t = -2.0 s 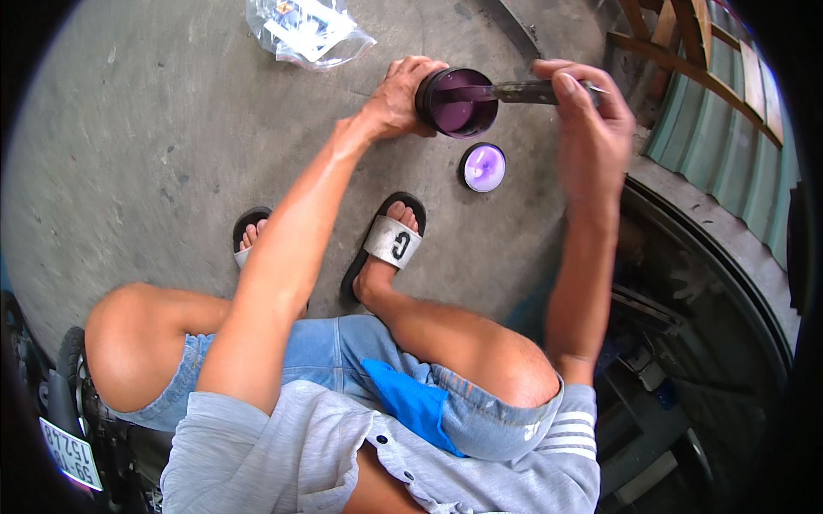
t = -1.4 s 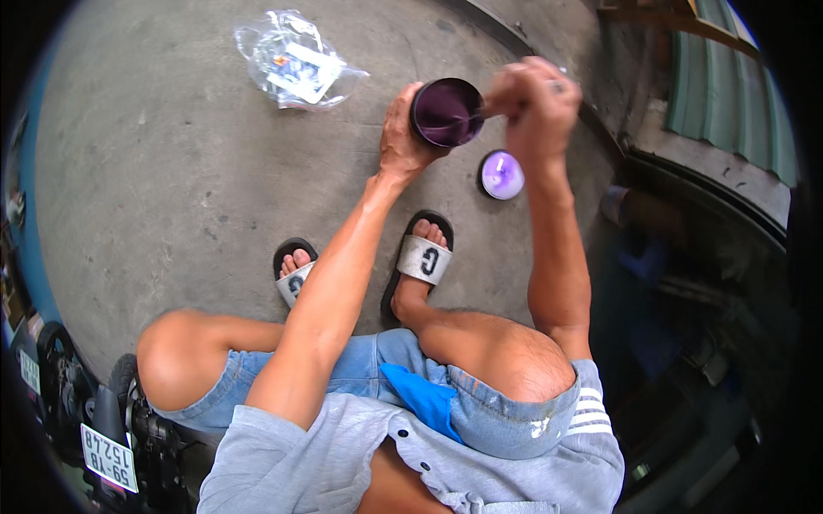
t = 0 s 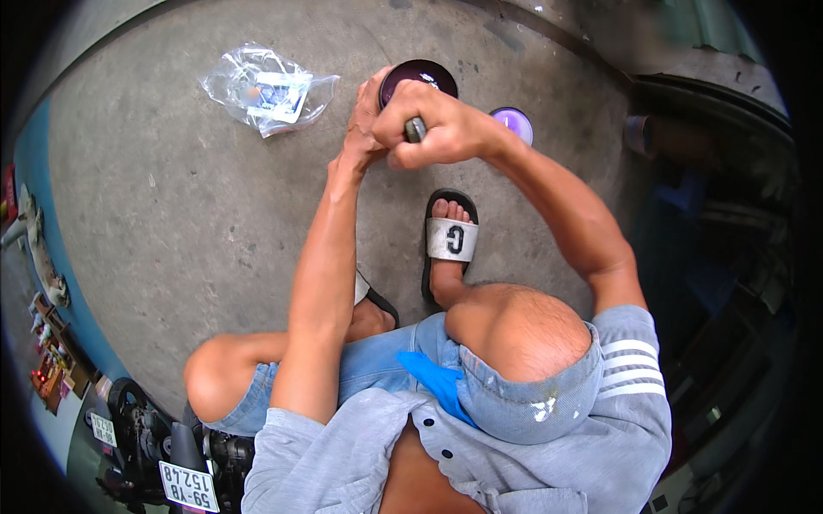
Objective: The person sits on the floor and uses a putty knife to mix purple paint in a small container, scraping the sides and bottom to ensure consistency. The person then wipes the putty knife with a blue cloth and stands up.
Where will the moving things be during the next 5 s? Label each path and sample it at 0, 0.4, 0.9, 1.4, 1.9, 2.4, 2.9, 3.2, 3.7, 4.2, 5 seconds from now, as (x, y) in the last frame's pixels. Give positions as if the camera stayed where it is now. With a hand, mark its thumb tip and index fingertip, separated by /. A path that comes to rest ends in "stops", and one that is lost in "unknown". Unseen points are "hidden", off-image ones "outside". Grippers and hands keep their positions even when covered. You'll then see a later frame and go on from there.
small black container of purple paint: (418, 85) (401, 102) (415, 98) (422, 85) (427, 90) (423, 89) (409, 91) (413, 98) (404, 98) (419, 94) (417, 86)
long metal putty knife with dark handle: (414, 125) (445, 60) (444, 67) (444, 87) (446, 65) (443, 60) (418, 92) (424, 59) (406, 67) (423, 90) (434, 76)
left hand: (419, 127)/(396, 75) (441, 125)/(371, 73) (424, 114)/(384, 75) (434, 106)/(396, 62) (435, 114)/(395, 66) (431, 108)/(393, 64) (425, 120)/(387, 68) (428, 116)/(398, 63) (431, 115)/(382, 77) (431, 118)/(385, 69) (414, 122)/(390, 53)
right hand: (401, 158)/(415, 145) (402, 50)/(410, 73) (418, 53)/(438, 72) (418, 83)/(435, 99) (443, 36)/(457, 62) (442, 29)/(464, 54) (391, 93)/(413, 106) (391, 59)/(408, 74) (364, 64)/(388, 80) (416, 75)/(435, 85) (455, 45)/(470, 47)

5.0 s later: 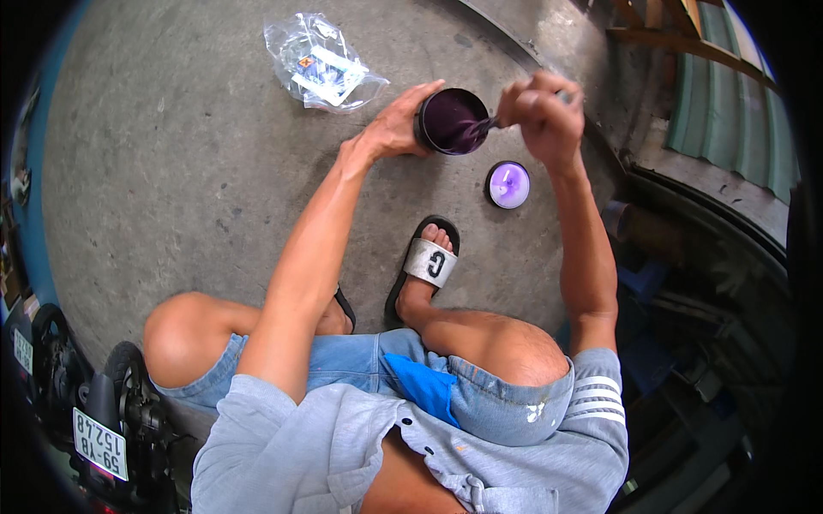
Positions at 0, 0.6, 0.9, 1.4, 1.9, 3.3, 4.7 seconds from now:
long metal putty knife with dark handle: (495, 122) (481, 132) (504, 91) (519, 116) (498, 122) (503, 119) (504, 114)
left hand: (435, 150)/(442, 83) (447, 148)/(437, 94) (450, 151)/(441, 99) (419, 154)/(414, 90) (456, 158)/(438, 104) (447, 155)/(431, 100) (446, 149)/(433, 94)
right hand: (524, 107)/(531, 112) (448, 120)/(449, 131) (479, 65)/(481, 87) (558, 93)/(557, 111) (468, 111)/(469, 124) (530, 89)/(526, 106) (505, 95)/(513, 106)

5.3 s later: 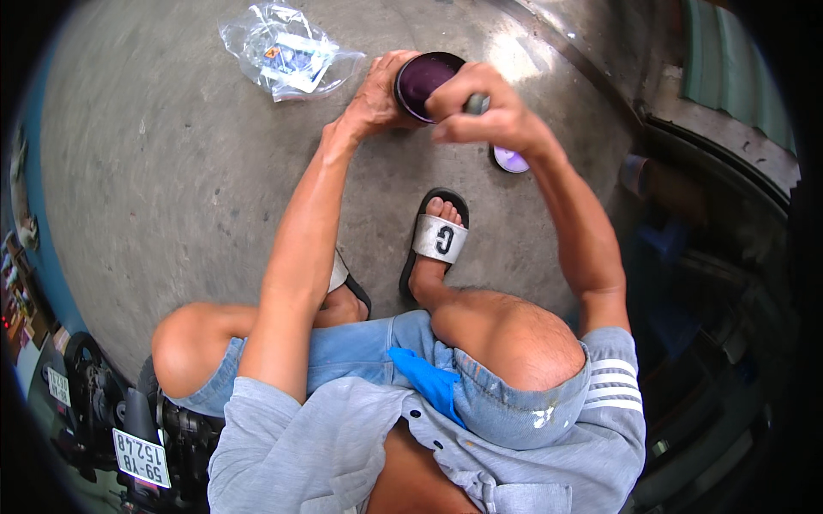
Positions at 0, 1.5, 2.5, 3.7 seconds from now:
long metal putty knife with dark handle: (468, 102) (437, 97) (501, 46) (493, 50)
left hand: (426, 116)/(424, 57) (422, 127)/(409, 74) (448, 122)/(428, 64) (443, 122)/(405, 66)
right hand: (441, 134)/(459, 125) (404, 107)/(409, 111) (481, 1)/(477, 30) (480, 6)/(478, 24)

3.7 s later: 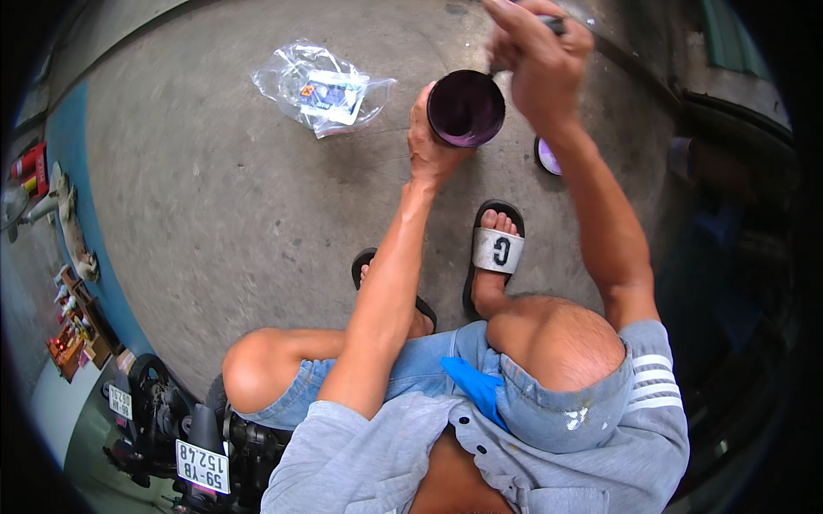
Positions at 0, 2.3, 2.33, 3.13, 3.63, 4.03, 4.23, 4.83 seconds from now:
long metal putty knife with dark handle: (504, 59) (502, 55) (483, 66) (481, 103) (483, 107) (496, 107) (501, 142) (561, 140)
right hand: (479, 17)/(484, 36) (466, 35)/(485, 64) (449, 61)/(471, 83) (443, 105)/(469, 116) (506, 91)/(502, 100) (520, 106)/(525, 112) (543, 163)/(541, 146) (622, 172)/(613, 146)

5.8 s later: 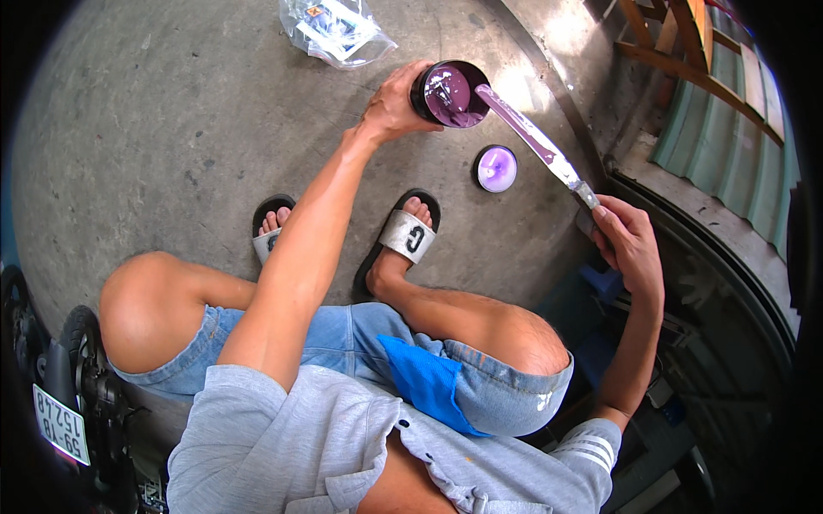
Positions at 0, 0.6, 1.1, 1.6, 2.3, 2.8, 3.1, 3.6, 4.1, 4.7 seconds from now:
long metal putty knife with dark handle: (557, 162) (497, 165) (511, 205) (475, 126) (505, 195) (469, 121) (470, 175) (510, 148) (479, 161) (476, 111)
right hand: (597, 207)/(583, 208) (507, 210)/(500, 199) (525, 246)/(521, 234) (459, 175)/(475, 157) (513, 248)/(522, 228) (469, 160)/(455, 157) (479, 213)/(467, 215) (501, 200)/(506, 181) (484, 211)/(495, 188) (482, 156)/(468, 158)

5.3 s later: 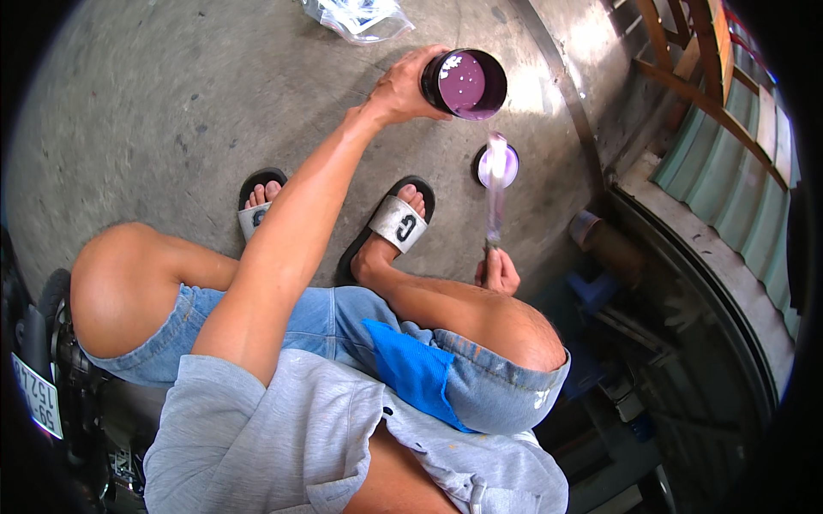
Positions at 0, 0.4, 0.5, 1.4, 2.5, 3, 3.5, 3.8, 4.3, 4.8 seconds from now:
small black container of purple paint: (464, 85) (468, 84) (468, 83) (492, 105) (472, 86) (467, 85) (466, 86) (466, 85) (460, 83) (456, 85)
long metal putty knife with dark handle: (495, 212) (517, 120) (513, 106) (567, 109) (513, 83) (517, 100) (538, 95) (545, 84) (529, 103) (545, 102)
left hand: (449, 114)/(448, 48) (453, 113)/(450, 47) (454, 113)/(450, 46) (472, 114)/(475, 63) (457, 110)/(456, 51) (454, 111)/(454, 50) (452, 112)/(455, 51) (452, 115)/(455, 55) stops
right hand: (497, 249)/(487, 247) (492, 158)/(487, 157) (484, 152)/(471, 150) (626, 150)/(602, 119) (601, 62)/(586, 71) (580, 54)/(566, 81) (564, 60)/(556, 68) (572, 54)/(560, 73) (564, 71)/(554, 81) (578, 65)/(561, 91)

